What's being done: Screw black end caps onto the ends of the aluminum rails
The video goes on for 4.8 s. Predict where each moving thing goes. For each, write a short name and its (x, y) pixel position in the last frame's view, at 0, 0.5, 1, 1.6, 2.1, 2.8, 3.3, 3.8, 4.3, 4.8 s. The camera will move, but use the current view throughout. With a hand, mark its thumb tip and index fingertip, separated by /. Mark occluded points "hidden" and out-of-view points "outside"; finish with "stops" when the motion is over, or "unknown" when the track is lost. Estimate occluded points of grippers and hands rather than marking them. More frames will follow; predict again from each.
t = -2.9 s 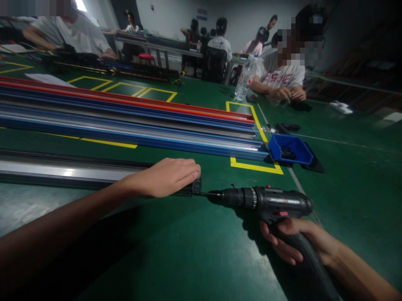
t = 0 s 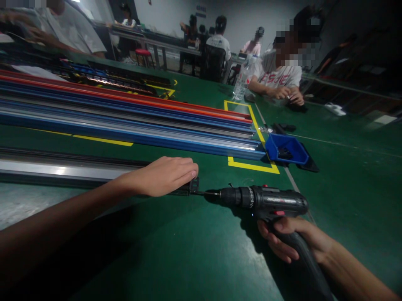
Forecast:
black cordless drill: (272, 208) (272, 207) (272, 207) (271, 208) (272, 208) (271, 208) (318, 188) (311, 191) (291, 205) (285, 212)
small black screw: hidden hidden hidden hidden hidden hidden (232, 186) (222, 187) (206, 189) (202, 183)
left hand: (197, 175)/(192, 181) (197, 175)/(192, 180) (196, 175)/(193, 180) (196, 175)/(192, 181) (196, 175)/(192, 181) (197, 173)/(202, 172) (215, 176)/(214, 175) (228, 183)/(227, 189) (201, 183)/(204, 181) (205, 172)/(202, 172)
right hand: (278, 228)/(267, 235) (278, 229)/(264, 233) (278, 229)/(264, 233) (278, 228)/(264, 233) (277, 228)/(266, 235) (278, 227)/(261, 231) (320, 204)/(302, 195) (316, 213)/(296, 204) (300, 229)/(280, 224) (296, 237)/(277, 239)

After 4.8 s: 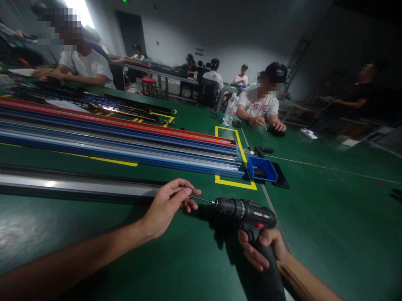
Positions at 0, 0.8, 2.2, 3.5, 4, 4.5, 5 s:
black cordless drill: (252, 220) (254, 219) (255, 219) (258, 193) (247, 201) stops
left hand: (193, 189)/(191, 189) (190, 189)/(188, 190) (189, 191)/(188, 193) (190, 179)/(187, 186) (189, 178)/(180, 187) stops
right hand: (260, 239)/(246, 241) (261, 238)/(247, 239) (262, 239)/(247, 240) (260, 209)/(249, 206) (250, 216)/(238, 216) stops

